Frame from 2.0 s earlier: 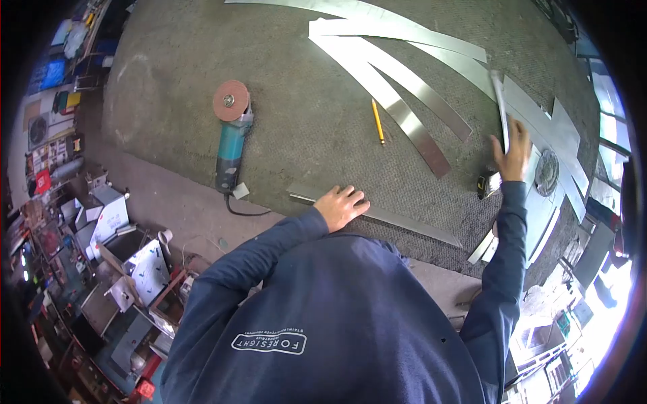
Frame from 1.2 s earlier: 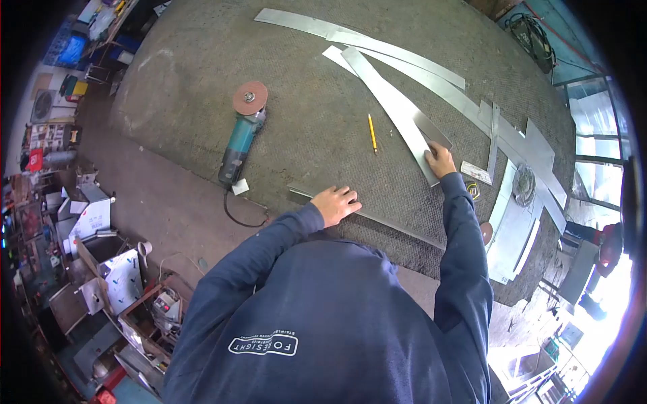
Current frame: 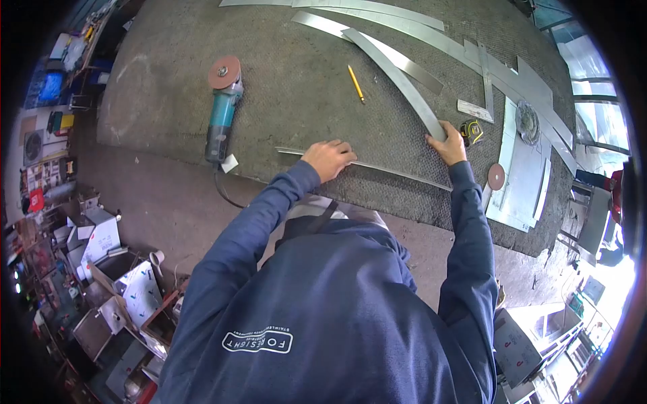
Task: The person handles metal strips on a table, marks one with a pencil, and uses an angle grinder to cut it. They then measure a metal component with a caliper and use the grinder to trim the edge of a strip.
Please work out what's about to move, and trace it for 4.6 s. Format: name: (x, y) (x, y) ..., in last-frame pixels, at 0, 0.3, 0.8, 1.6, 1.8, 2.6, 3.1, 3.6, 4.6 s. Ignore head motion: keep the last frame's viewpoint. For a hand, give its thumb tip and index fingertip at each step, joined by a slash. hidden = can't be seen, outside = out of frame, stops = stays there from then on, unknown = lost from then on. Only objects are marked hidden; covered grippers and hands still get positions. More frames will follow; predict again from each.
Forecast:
long steel strip: (364, 165) (367, 165) (363, 165) (364, 147) (364, 144) (364, 144) (363, 150) (361, 158) (369, 175)
long steel strip: (402, 83) (402, 110) (372, 152) (364, 151) (365, 151) (365, 151) (362, 154) (362, 150) (382, 152)
left hand: (346, 161)/(351, 155) (345, 161)/(352, 153) (347, 159)/(361, 141) (348, 152)/(356, 127) (348, 154)/(356, 127) (348, 153)/(356, 130) (348, 155)/(357, 130) (342, 157)/(354, 136) (327, 161)/(325, 115)
right hand: (425, 133)/(437, 119) (437, 151)/(448, 145) (431, 171)/(436, 168) (411, 179)/(421, 156) (411, 180)/(420, 157) (410, 181)/(419, 156) (411, 171)/(420, 161) (414, 174)/(417, 169) (420, 196)/(433, 177)

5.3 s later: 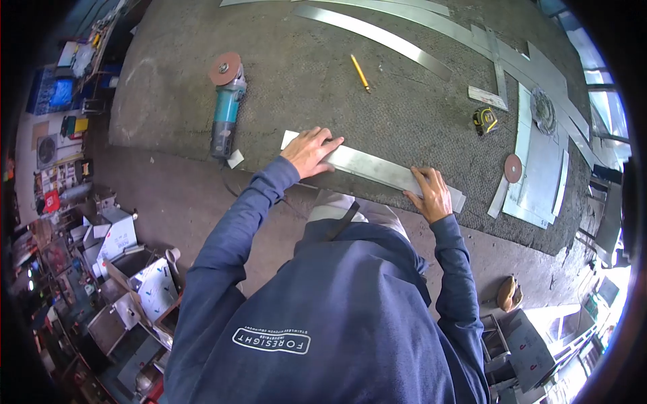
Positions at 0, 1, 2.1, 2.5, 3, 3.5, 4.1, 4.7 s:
long steel strip: (374, 176) (404, 199) stops
long steel strip: (372, 169) (402, 198) (401, 206) stops
left hand: (329, 168)/(340, 136) (378, 195)/(384, 183) (390, 197)/(394, 189) stops
right hand: (409, 191)/(415, 164) (426, 218)/(438, 208) (445, 214)/(455, 217) stops

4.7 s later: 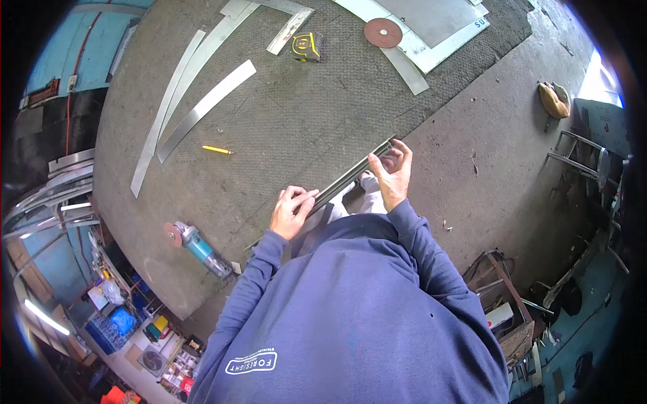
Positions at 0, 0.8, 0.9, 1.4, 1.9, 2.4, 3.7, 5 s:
long steel strip: (326, 192) (314, 198) (309, 198) (296, 215) (304, 211) (299, 215) (301, 217) (264, 218)
long steel strip: (328, 195) (315, 201) (311, 201) (298, 216) (306, 212) (300, 216) (303, 218) (264, 218)
long steel strip: (202, 108) (202, 108) (202, 108) (202, 108) (191, 119) (221, 168) (283, 188) (220, 128)
right hand: (369, 154)/(393, 138) (362, 150)/(387, 123) (360, 154)/(381, 125) (260, 116)/(244, 95) (227, 96)/(212, 88) (279, 132)/(253, 140) (322, 153)/(324, 145) (269, 225)/(260, 213)

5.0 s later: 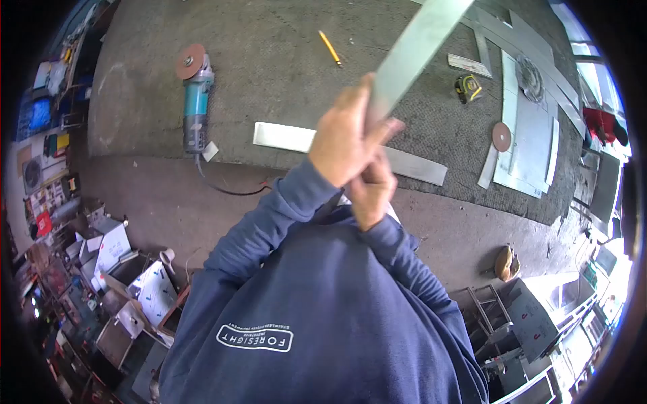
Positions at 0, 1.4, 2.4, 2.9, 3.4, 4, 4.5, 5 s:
long steel strip: (351, 150) (337, 163) hidden hidden hidden hidden hidden hidden
long steel strip: (351, 150) (337, 163) hidden hidden hidden hidden hidden hidden
long steel strip: (409, 59) (350, 156) stops
long steel strip: outside outside outside outside outside outside (353, 119) (349, 146)
left hand: (399, 123)/(368, 74) (323, 170)/(334, 142) (275, 150)/(274, 120) outside outside (348, 42)/(355, 36) (317, 147)/(315, 99) (297, 150)/(306, 123)
right hand: (345, 160)/(354, 144) (387, 188)/(387, 156) (420, 179)/(438, 151) (428, 175)/(454, 143) (439, 143)/(452, 119) (346, 8)/outside (374, 145)/(367, 104) (377, 171)/(370, 130)

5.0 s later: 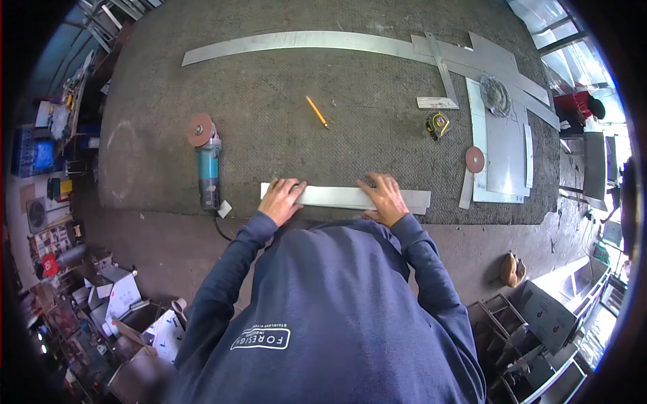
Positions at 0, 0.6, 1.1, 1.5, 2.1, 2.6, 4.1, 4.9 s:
long steel strip: (342, 197) (349, 198) (333, 197) (340, 198) (343, 201) (323, 204) (342, 209) (354, 202)
teal angle grinder: (207, 164) (207, 164) (207, 164) (207, 164) (210, 152) (201, 214) (203, 148) (201, 157)
left hand: (300, 204)/(305, 181) (276, 202)/(282, 180) (263, 193)/(256, 182) (259, 187)/(258, 185) (221, 153)/(198, 150) (166, 200)/(209, 204) (212, 153)/(189, 141) (291, 213)/(287, 177)
right hand: (367, 213)/(357, 182) (408, 214)/(417, 188) (371, 208)/(375, 176) (283, 206)/(276, 176) (282, 206)/(277, 187) (275, 202)/(270, 188) (283, 229)/(275, 208) (408, 226)/(429, 192)

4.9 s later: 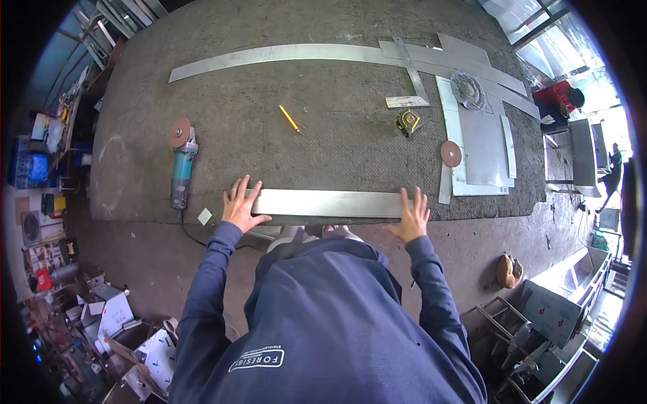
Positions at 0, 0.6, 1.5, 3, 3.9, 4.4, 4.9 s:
long steel strip: (329, 203) (327, 201) (323, 193) (330, 158) stops
short steel strip: (510, 146) (510, 146) (510, 146) (507, 143) (524, 153) (449, 250) (448, 363)
small steel offcut: (446, 184) (446, 184) (446, 184) (446, 184) (447, 197) (442, 266) (453, 349)
left hand: (268, 218)/(262, 182) (261, 207)/(261, 180) (250, 201)/(254, 176) (406, 216)/(397, 208) (448, 206)/(448, 211) (450, 276)/(445, 269) (452, 351)/(444, 347)
right hand: (386, 225)/(405, 188) (386, 221)/(389, 186) (392, 206)/(392, 180) (500, 151)/(511, 146) (517, 162)/(512, 161) (453, 265)/(444, 260) (461, 348)/(453, 345)

